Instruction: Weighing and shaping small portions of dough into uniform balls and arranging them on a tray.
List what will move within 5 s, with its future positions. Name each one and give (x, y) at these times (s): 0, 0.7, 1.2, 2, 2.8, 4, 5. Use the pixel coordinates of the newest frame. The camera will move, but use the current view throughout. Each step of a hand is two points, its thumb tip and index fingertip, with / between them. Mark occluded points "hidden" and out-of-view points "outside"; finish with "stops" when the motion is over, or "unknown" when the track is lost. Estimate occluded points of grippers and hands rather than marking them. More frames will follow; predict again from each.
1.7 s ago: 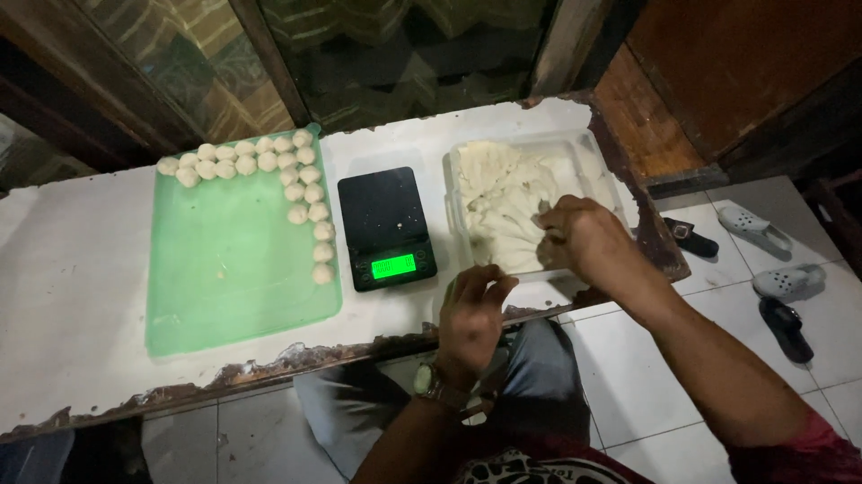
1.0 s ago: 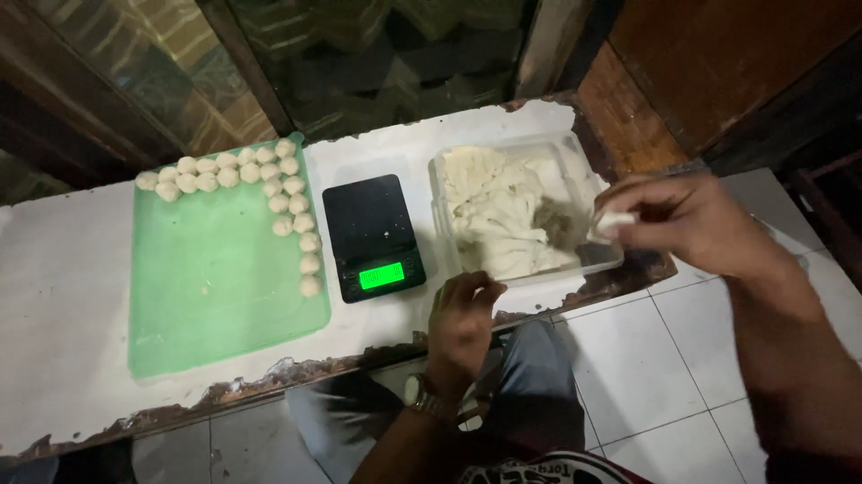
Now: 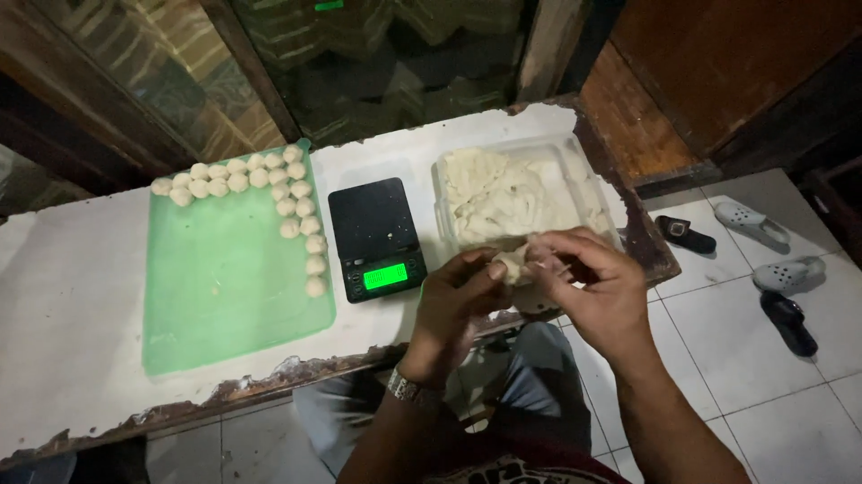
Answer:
small dough ball: (516, 266) (506, 281) (489, 279) (482, 310) (465, 291) (452, 300) hidden
left hand: (505, 263)/(500, 252) (503, 294)/(505, 283) (494, 292)/(498, 270) (482, 330)/(468, 287) (476, 311)/(455, 274) (444, 312)/(440, 293) (441, 351)/(449, 338)
right hand: (531, 268)/(535, 242) (511, 273)/(517, 277) (508, 279)/(508, 259) (494, 319)/(503, 296) (471, 284)/(475, 276) (471, 322)/(456, 295) (399, 363)/(378, 307)

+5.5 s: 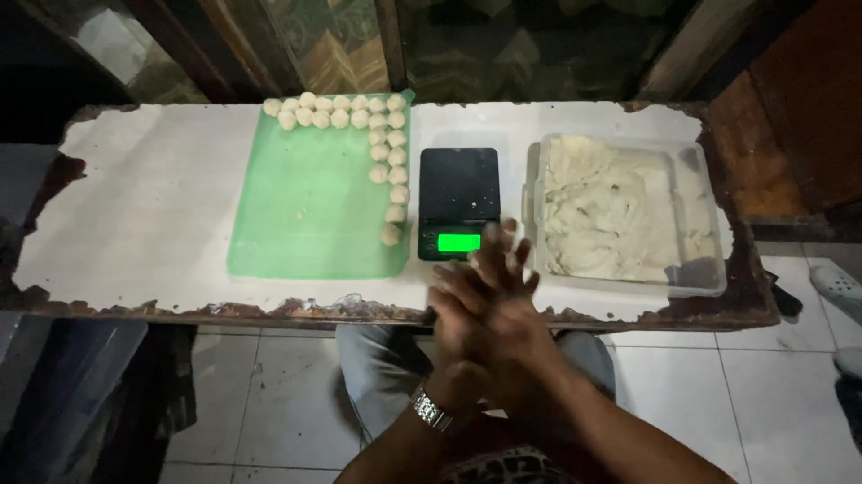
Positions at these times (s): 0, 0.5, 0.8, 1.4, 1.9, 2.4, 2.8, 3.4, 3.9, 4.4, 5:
small dough ball: hidden (497, 291) (500, 293) (474, 237) (466, 176) stops
tiny pinch of dough: hidden hidden hidden hidden hidden hidden hidden hidden hidden (611, 227) (637, 227)
left hand: (538, 323)/(511, 273) (487, 281)/(493, 240) (485, 309)/(474, 248) (483, 254)/(470, 227) (465, 185)/(465, 162) (433, 291)/(433, 302) (454, 300)/(448, 325) (454, 302)/(447, 325) (456, 296)/(454, 321) (595, 243)/(605, 222) (608, 241)/(609, 239)
right hand: (486, 327)/(483, 303) (503, 319)/(516, 272) (505, 316)/(512, 278) (609, 277)/(605, 260) (695, 260)/(694, 249) (735, 246)/(742, 230) (724, 249)/(731, 228) (710, 246)/(716, 228) (617, 240)/(627, 219) (616, 235)/(620, 227) (654, 228)/(651, 220)

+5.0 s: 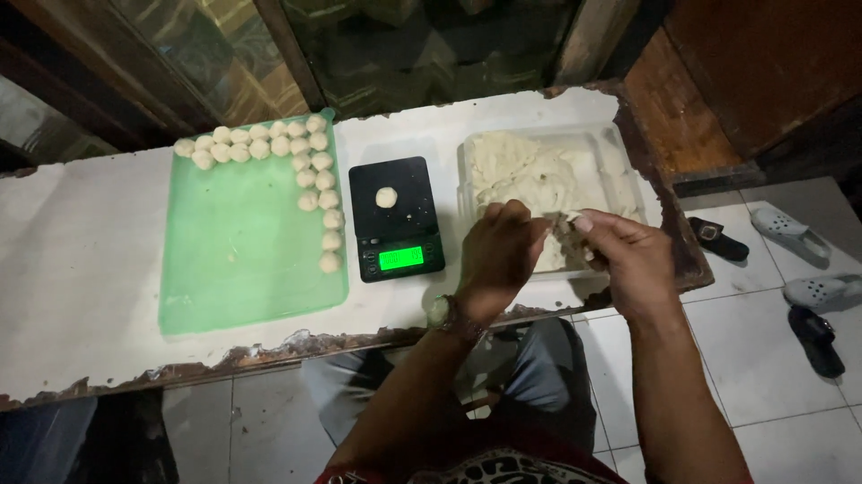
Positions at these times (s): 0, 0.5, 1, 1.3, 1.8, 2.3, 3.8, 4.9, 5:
small dough ball: (387, 198) (387, 198) (387, 198) (387, 198) (387, 198) (387, 198) (387, 198) (366, 187) (378, 195)
tiny pinch of dough: (566, 219) (555, 235) (530, 255) (513, 258) (503, 269) (400, 204) hidden hidden hidden
left hand: (543, 236)/(544, 233) (547, 239)/(540, 232) (525, 267)/(524, 256) (508, 269)/(512, 259) (498, 282)/(500, 270) (400, 208)/(401, 205) (458, 314)/(442, 330) (374, 187)/(366, 174) (365, 199)/(367, 183)
right hand: (580, 218)/(577, 211) (563, 239)/(566, 228) (547, 252)/(540, 249) (524, 259)/(518, 258) (512, 281)/(508, 270) (565, 255)/(552, 257) (597, 222)/(599, 230) (604, 237)/(597, 246) (571, 261)/(567, 259)

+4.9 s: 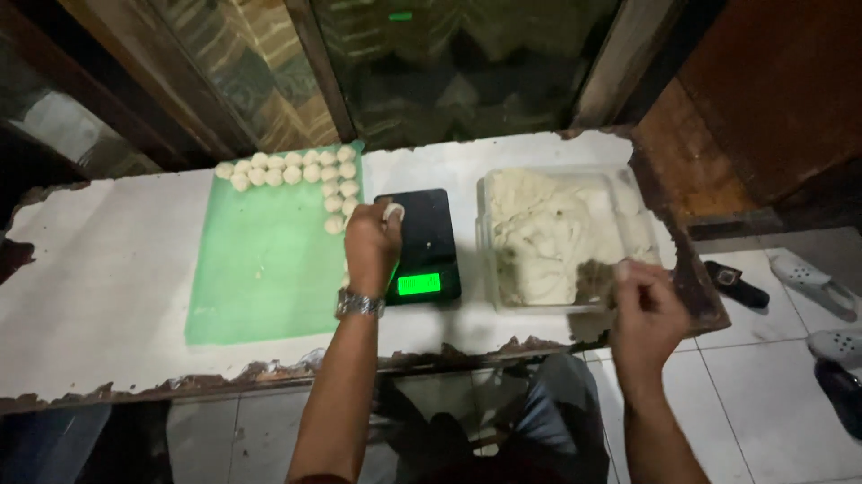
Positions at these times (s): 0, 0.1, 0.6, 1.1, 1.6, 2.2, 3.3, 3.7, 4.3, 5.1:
small dough ball: (393, 212) (405, 220) (474, 331) hidden hidden (422, 325) (390, 347) (391, 342) (374, 340) (359, 346)
left hand: (401, 213)/(393, 200) (392, 224)/(395, 208) (460, 354)/(462, 321) (443, 347)/(430, 332) (476, 359)/(483, 346) (418, 340)/(413, 291) (388, 352)/(380, 348) (376, 338)/(374, 331) (367, 357)/(365, 331) (369, 356)/(366, 335)
right hand: (621, 271)/(615, 280) (588, 293)/(584, 290) (507, 321)/(493, 325) (465, 333)/(458, 285) (442, 341)/(445, 263) (441, 328)/(437, 305) (407, 356)/(398, 326) (408, 335)/(407, 321) (388, 341)/(385, 336) (377, 354)/(371, 344)

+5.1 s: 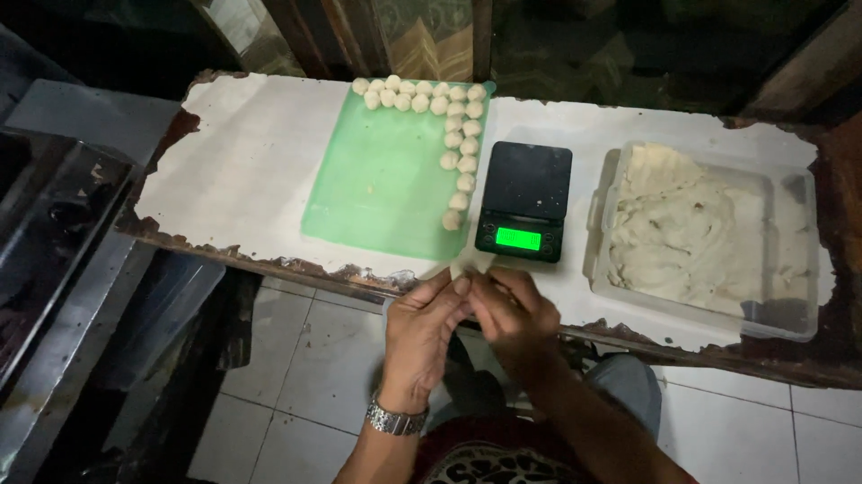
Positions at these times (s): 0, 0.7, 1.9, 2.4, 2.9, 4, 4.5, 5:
small dough ball: (463, 270) (459, 271) hidden hidden hidden (472, 290) (476, 282) (359, 170)
left hand: (464, 284)/(462, 267) (452, 284)/(442, 257) (434, 258)/(465, 240) (411, 265)/(366, 286) (436, 259)/(459, 281) (488, 301)/(474, 270) (486, 300)/(469, 269) (370, 180)/(351, 163)
right hand: (472, 285)/(472, 273) (469, 283)/(476, 261) (430, 308)/(425, 273) (494, 281)/(489, 254) (432, 297)/(419, 243) (493, 291)/(493, 285) (500, 279)/(492, 289) (676, 270)/(676, 261)

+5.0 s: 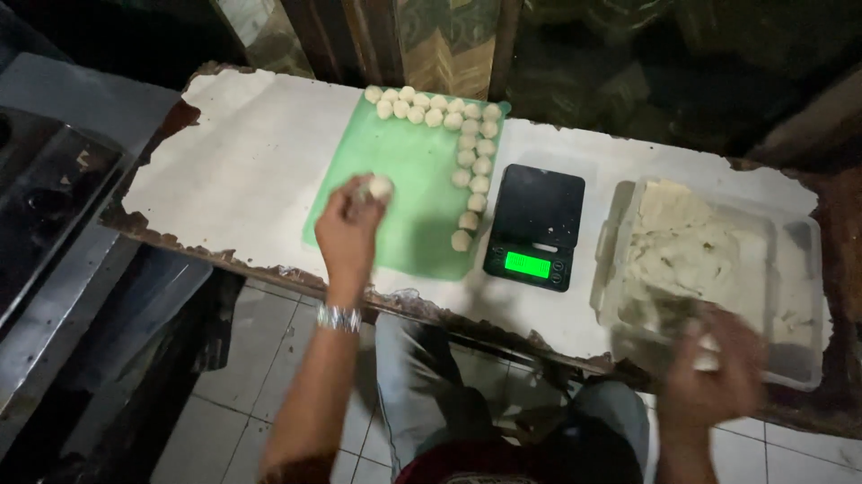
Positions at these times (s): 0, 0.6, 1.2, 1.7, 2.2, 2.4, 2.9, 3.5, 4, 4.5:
small dough ball: (380, 190) hidden hidden (401, 104) stops
small lump of dough: hidden hidden hidden hidden hidden hidden (697, 285) (765, 295) (727, 296) (736, 307)
left hand: (386, 198)/(366, 178) (366, 111)/(364, 96) (360, 116)/(365, 101) (363, 117)/(357, 95) (652, 341)/(665, 314) (665, 341)/(671, 332) (663, 343)/(663, 332) (673, 343)/(667, 334) (675, 343)/(667, 333) (673, 343)/(660, 334)
right hand: (696, 318)/(696, 309) (741, 320)/(750, 311) (733, 320)/(733, 309) (787, 334)/(803, 322) (680, 292)/(686, 265) (664, 293)/(665, 266) (681, 302)/(691, 278) (749, 306)/(764, 285) (708, 318)/(721, 279) (714, 318)/(724, 296)

